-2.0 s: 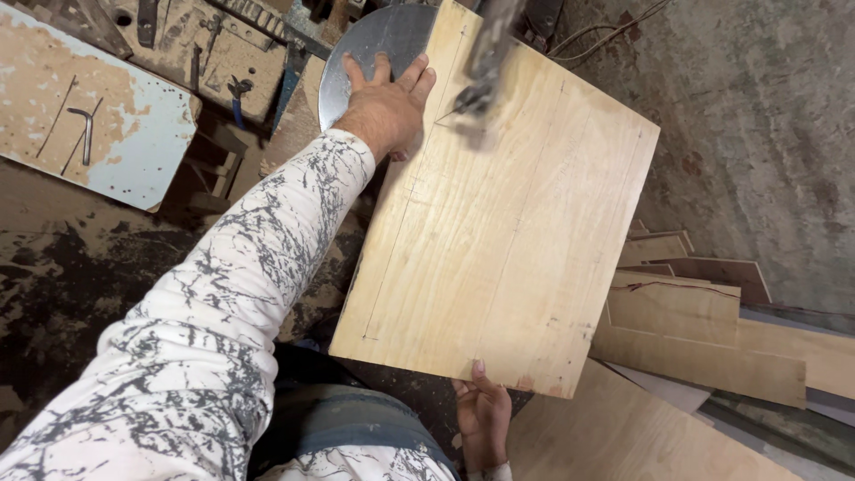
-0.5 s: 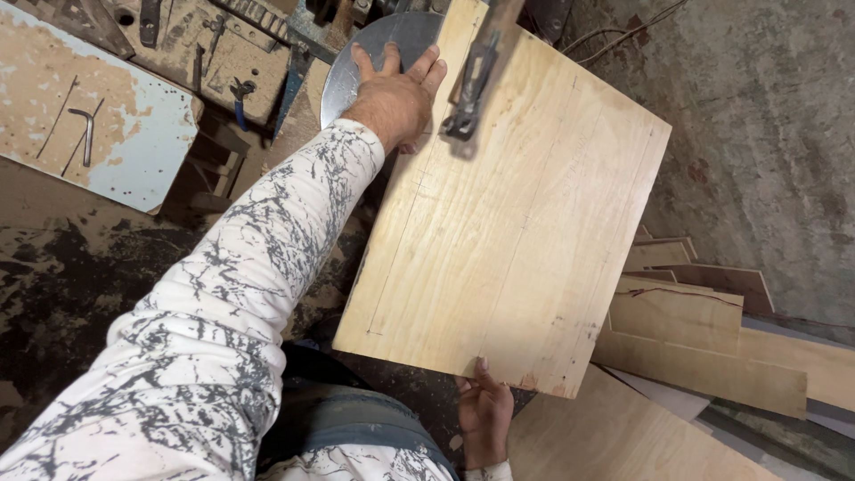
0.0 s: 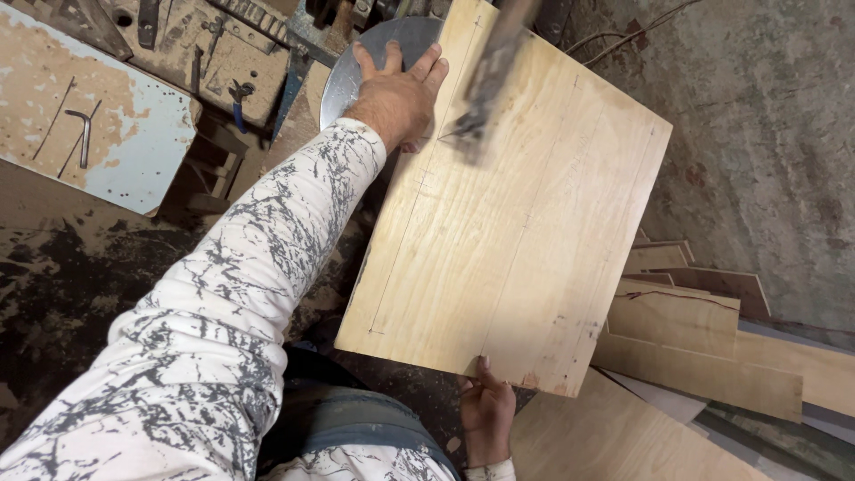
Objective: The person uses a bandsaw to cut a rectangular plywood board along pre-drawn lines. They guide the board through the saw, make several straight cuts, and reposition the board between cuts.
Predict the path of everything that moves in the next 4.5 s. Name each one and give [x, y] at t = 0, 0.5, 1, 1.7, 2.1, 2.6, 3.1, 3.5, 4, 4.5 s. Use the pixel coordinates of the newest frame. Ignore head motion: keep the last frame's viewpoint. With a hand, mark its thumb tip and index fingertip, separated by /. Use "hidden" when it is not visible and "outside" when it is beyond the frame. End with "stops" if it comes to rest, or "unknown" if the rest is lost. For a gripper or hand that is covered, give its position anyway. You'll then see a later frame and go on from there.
rectangular plywood board with pencil lines: [505, 214] [507, 213] [507, 210] [511, 210] [513, 204] [516, 198] [510, 200] [487, 245] [481, 249] [466, 261]
left hand: [407, 145]/[442, 64] [409, 139]/[446, 59] [409, 141]/[445, 60] [413, 140]/[450, 56] [413, 132]/[451, 50] [415, 125]/[458, 38] [408, 139]/[446, 48] [387, 186]/[421, 106] [376, 197]/[407, 111] [371, 188]/[396, 149]
right hand: [488, 359]/[489, 349] [489, 360]/[492, 349] [492, 357]/[493, 345] [497, 358]/[498, 350] [499, 354]/[501, 345] [501, 346]/[502, 336] [494, 352]/[493, 344] [475, 399]/[478, 386] [577, 409]/[556, 389] [559, 430]/[540, 409]

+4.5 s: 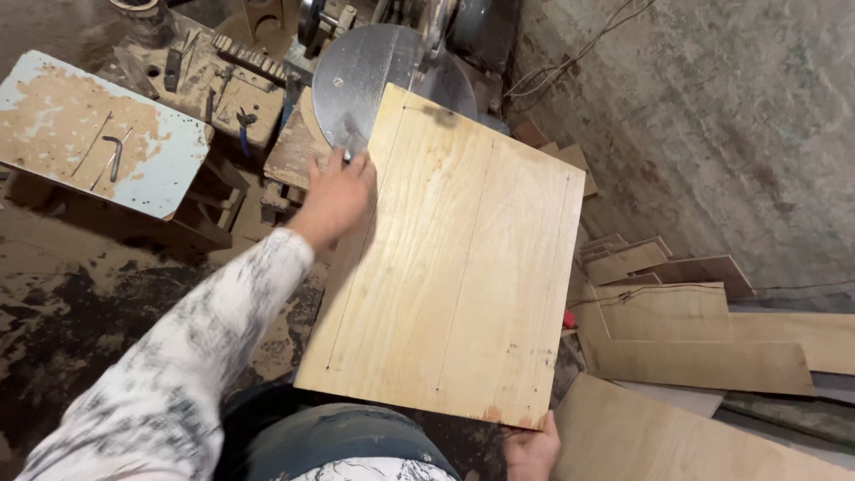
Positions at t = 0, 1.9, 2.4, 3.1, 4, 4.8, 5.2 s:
rectangular plywood board with pencil lines: [445, 261] [203, 290] [254, 275] [266, 277] [264, 274] [271, 278] [274, 273]
left hand: [355, 201]/[372, 167] [90, 448]/[102, 459] [63, 426]/[78, 437] [64, 423]/[103, 422] [68, 408]/[101, 409] [80, 397]/[109, 401] [91, 394]/[125, 399]
right hand: [552, 411]/[532, 395] [486, 169]/[500, 143] [459, 24]/[469, 29] [430, 156]/[427, 133] [435, 59]/[424, 85] [530, 104]/[444, 111] [448, 175]/[452, 169]

